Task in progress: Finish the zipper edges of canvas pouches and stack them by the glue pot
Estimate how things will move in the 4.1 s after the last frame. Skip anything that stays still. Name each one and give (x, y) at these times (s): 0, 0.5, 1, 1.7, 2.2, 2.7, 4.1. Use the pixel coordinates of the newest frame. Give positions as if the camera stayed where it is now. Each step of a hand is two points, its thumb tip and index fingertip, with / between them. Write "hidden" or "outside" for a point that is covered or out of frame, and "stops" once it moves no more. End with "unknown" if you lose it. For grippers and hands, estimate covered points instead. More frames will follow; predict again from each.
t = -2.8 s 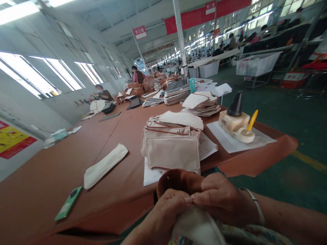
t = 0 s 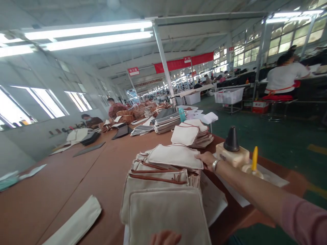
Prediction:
cream canvas pouch with brown zipper trim: (175, 156) (159, 216) outside hidden outside outside outside
right hand: (192, 148)/(191, 147) outside unknown

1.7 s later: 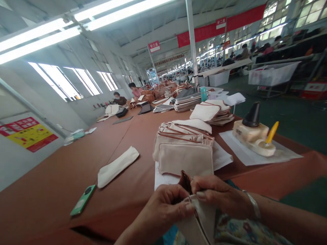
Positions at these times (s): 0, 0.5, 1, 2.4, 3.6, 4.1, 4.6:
cream canvas pouch with brown zipper trim: (197, 218) (202, 211) (203, 207) (208, 212) (215, 212) (212, 212) (199, 213)
left hand: (195, 207)/(190, 211) (200, 193)/(198, 200) (199, 189)/(196, 197) (208, 190)/(204, 198) (208, 191)/(208, 209) (188, 215)/(182, 214) (166, 222)/(168, 209)
right hand: (199, 198)/(203, 204) (198, 201)/(199, 189) (199, 190)/(201, 188) (220, 201)/(216, 203) (215, 191)/(222, 196) (223, 184)/(229, 191) (216, 191)/(221, 190)

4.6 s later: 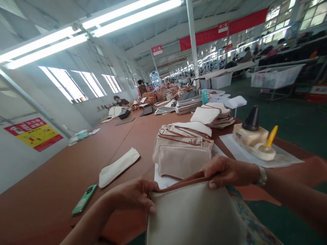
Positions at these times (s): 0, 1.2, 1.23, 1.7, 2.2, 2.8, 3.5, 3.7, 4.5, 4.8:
cream canvas pouch with brown zipper trim: (193, 214) (213, 214) (213, 213) (215, 214) (214, 208) (217, 205) (213, 208) (213, 208) (213, 204) (215, 203)
left hand: (160, 221)/(163, 209) (205, 199)/(203, 198) (205, 198)/(204, 198) (202, 192)/(203, 199) (207, 187)/(204, 197) (212, 192)/(209, 201) (195, 178)/(198, 200) (203, 190)/(202, 199) (208, 187)/(205, 197) (209, 187)/(210, 194)
right hand: (209, 192)/(216, 193) (207, 189)/(209, 195) (206, 188)/(207, 194) (206, 192)/(206, 190) (215, 197)/(211, 200) (215, 189)/(225, 198) (219, 188)/(225, 199) (216, 187)/(223, 197) (217, 171)/(214, 174) (222, 187)/(215, 189)

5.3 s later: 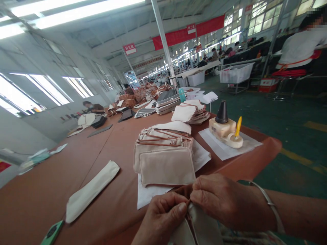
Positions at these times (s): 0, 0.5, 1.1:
left hand: (187, 207)/(192, 213) (193, 214)/(193, 227) (189, 224)/(191, 236)
right hand: (197, 201)/(201, 210) (198, 214)/(204, 220) (192, 193)/(191, 205)

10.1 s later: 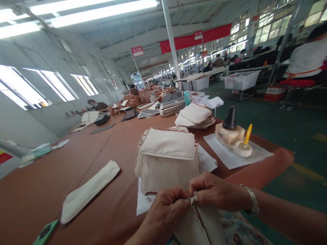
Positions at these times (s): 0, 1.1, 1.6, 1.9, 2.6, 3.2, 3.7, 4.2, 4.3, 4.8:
cream canvas pouch with brown zipper trim: (199, 223) (201, 236) (199, 232) (201, 237) (201, 238) (196, 237) (196, 242) (197, 244) (196, 244) (194, 239)
left hand: (192, 201)/(191, 209) (182, 207)/(187, 214) (182, 205)/(184, 216) (185, 208)/(188, 218) (184, 207)/(186, 217) (184, 211)/(184, 213) (182, 210)/(186, 215) (188, 211)/(191, 219) (187, 213)/(190, 220) (186, 208)/(185, 217)
right hand: (193, 205)/(197, 205) (195, 209)/(198, 212) (189, 206)/(194, 210) (188, 207)/(194, 212) (191, 211)/(195, 211) (191, 205)/(194, 211) (195, 208)/(195, 215) (195, 209)/(195, 216) (193, 210)/(194, 218) (195, 207)/(189, 209)

